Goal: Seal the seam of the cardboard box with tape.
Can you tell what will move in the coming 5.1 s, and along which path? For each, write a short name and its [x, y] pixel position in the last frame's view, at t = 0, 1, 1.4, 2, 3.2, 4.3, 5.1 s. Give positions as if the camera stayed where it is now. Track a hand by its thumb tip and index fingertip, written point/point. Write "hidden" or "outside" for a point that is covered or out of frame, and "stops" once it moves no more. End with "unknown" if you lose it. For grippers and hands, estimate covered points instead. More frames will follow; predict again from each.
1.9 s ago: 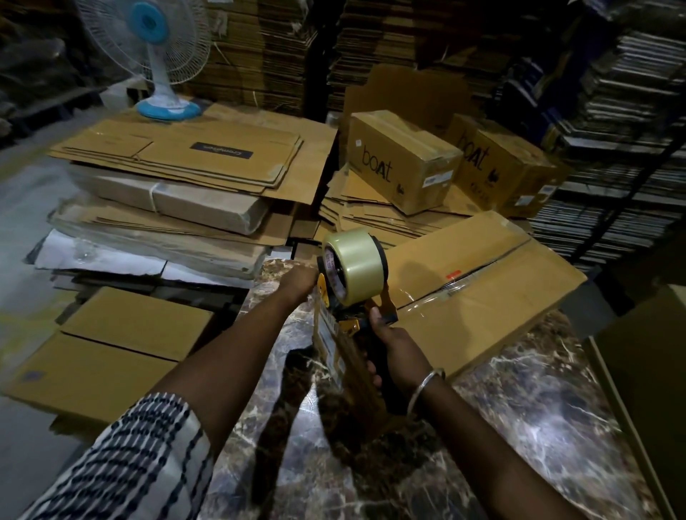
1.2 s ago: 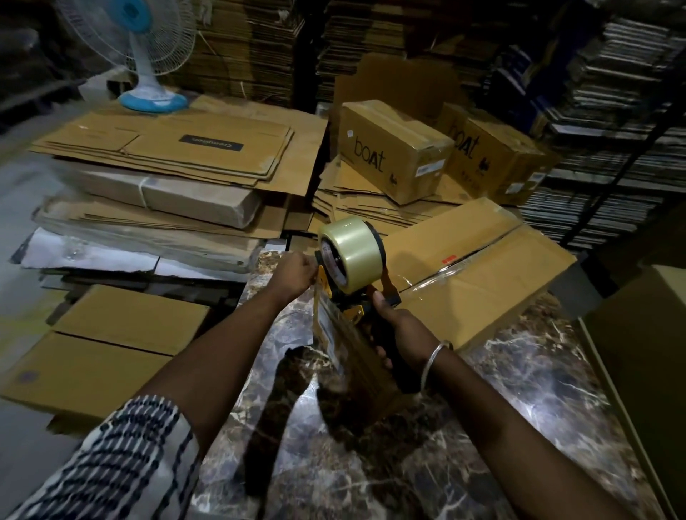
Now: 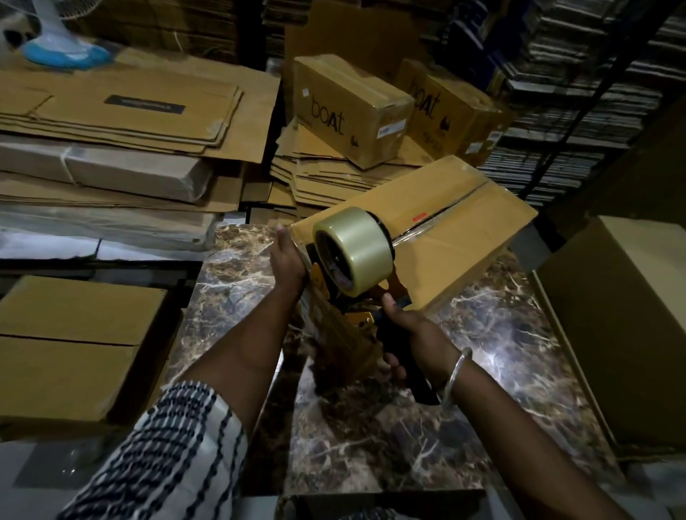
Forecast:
yellow and black tape dispenser with clear tape roll: [359, 281] [376, 264] [400, 300] [396, 285] [419, 336] [436, 361] [429, 362]
left hand: [278, 223]/[293, 231] [333, 242]/[323, 214] [334, 247]/[326, 215] [347, 261]/[354, 244] [363, 280]/[378, 259] [395, 300]/[415, 294] [392, 301]/[407, 306]
right hand: [380, 295]/[371, 334] [398, 278]/[394, 310] [426, 317]/[424, 360] [413, 298]/[407, 343] [442, 361]/[431, 403] [462, 391]/[452, 433] [447, 390]/[432, 407]

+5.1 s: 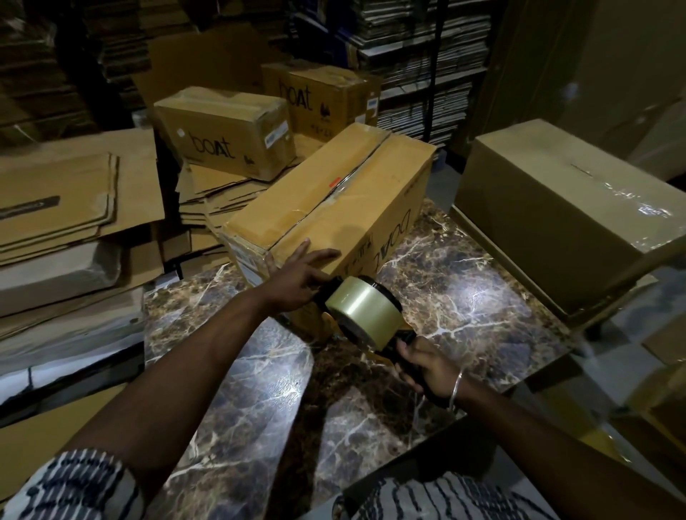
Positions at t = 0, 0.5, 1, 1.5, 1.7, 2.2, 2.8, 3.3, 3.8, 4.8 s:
long brown cardboard box with red mark: [334, 214] [334, 214] [334, 214] [335, 209] [330, 212] [281, 264] [282, 288] [379, 210] stops
yellow and black tape dispenser with clear tape roll: [371, 327] [382, 320] [410, 311] [412, 292] [405, 276] [337, 241] [307, 244] [371, 195] [415, 170] [433, 150]
left hand: [325, 290]/[339, 288] [332, 299]/[336, 295] [333, 292]/[339, 278] [335, 287]/[337, 234] [330, 284]/[333, 234] [271, 337]/[284, 288] [229, 322]/[244, 314] [308, 227]/[338, 233] [365, 209]/[374, 209] [367, 150]/[374, 149]
right hand: [391, 344]/[392, 364] [403, 334]/[406, 362] [431, 327]/[427, 365] [429, 306]/[422, 345] [423, 287]/[413, 326] [352, 253]/[346, 282] [324, 252]/[319, 298] [395, 200]/[377, 238] [442, 172]/[416, 207] [449, 154]/[438, 188]

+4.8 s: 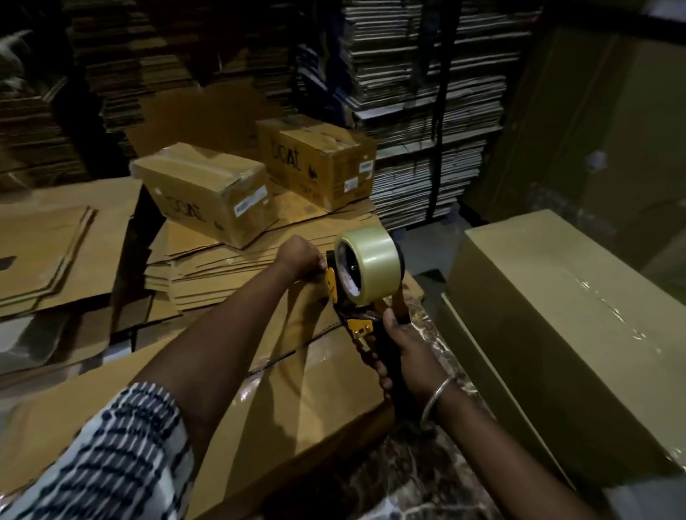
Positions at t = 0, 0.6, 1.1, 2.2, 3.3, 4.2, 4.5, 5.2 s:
yellow and black tape dispenser with clear tape roll: [367, 297] [370, 290] [372, 291] [386, 316] [389, 332] [413, 368] [423, 377] [462, 441]
left hand: [314, 256]/[319, 258] [321, 258]/[320, 263] [326, 263]/[322, 270] [331, 265]/[318, 283] [337, 290]/[335, 280] [357, 324]/[363, 317] [357, 317]/[359, 309] [356, 313]/[358, 308]
right hand: [385, 308]/[370, 349] [384, 302]/[372, 353] [387, 302]/[375, 352] [407, 325]/[404, 381] [413, 339]/[413, 399] [442, 379]/[439, 443] [450, 393]/[440, 450] [499, 472]/[482, 518]

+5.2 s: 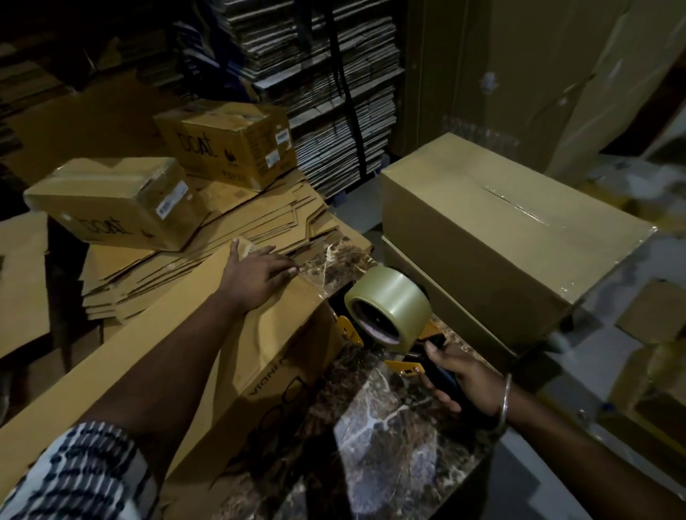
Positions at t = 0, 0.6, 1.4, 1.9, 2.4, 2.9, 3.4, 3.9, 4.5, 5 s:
yellow and black tape dispenser with clear tape roll: [391, 330] [397, 338] [407, 322] [401, 320] [387, 335] [380, 332] [388, 329] stops
left hand: [292, 266]/[296, 263] [345, 306]/[353, 295] [336, 299]/[335, 302] [336, 292]/[327, 288] [333, 331]/[347, 297] [332, 334]/[342, 286] [300, 310]/[311, 284] [276, 299]/[259, 275] [251, 310]/[245, 277] [247, 258]/[249, 265]
right hand: [422, 342]/[425, 385] [428, 362]/[425, 389] [424, 335]/[436, 371] [413, 345]/[427, 337] [398, 360]/[414, 347] [388, 351]/[416, 325] [313, 299]/[299, 301] [303, 310]/[298, 319] [252, 272]/[258, 274] [262, 282]/[263, 273]

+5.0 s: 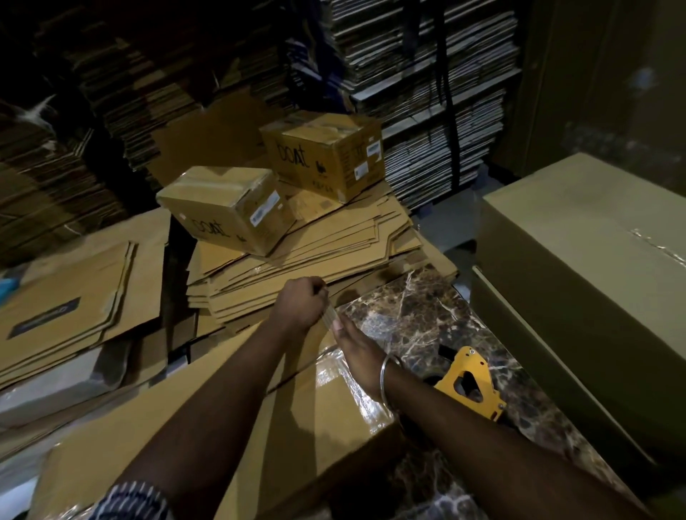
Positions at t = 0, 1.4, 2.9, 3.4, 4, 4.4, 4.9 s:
long brown cardboard box with red mark: [252, 434] [252, 434] outside [140, 519] [185, 485] stops
left hand: [324, 288]/[325, 294] [352, 306]/[358, 293] outside/[119, 482] outside/[62, 502] outside outside [14, 502]/[11, 478]
right hand: [336, 322]/[338, 308] [334, 356]/[338, 362] [219, 444]/[262, 385] [150, 493]/[193, 425] outside/[139, 470] outside outside

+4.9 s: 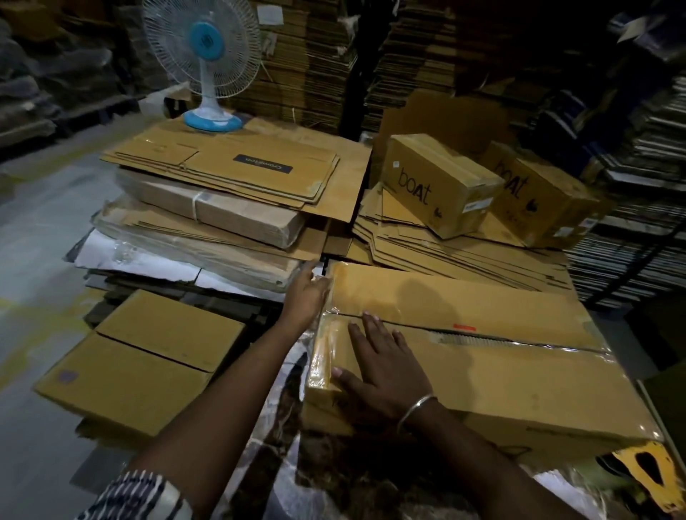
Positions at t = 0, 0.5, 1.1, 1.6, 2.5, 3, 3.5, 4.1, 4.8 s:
long brown cardboard box with red mark: [472, 356] [472, 356] [464, 355] [411, 338] [432, 348] [450, 353] [454, 357] outside outside
left hand: [327, 277]/[320, 261] [329, 270]/[335, 281] [336, 263]/[341, 262] [307, 322]/[299, 312] [330, 371]/[327, 364] [375, 360]/[376, 349] [422, 353]/[398, 320] [680, 380]/[628, 335] outside
right hand: [336, 368]/[352, 318] [334, 368]/[352, 317] [358, 357]/[375, 327] [410, 363]/[408, 349] [406, 454]/[409, 371] [467, 406]/[476, 383] [493, 378]/[511, 385] outside outside

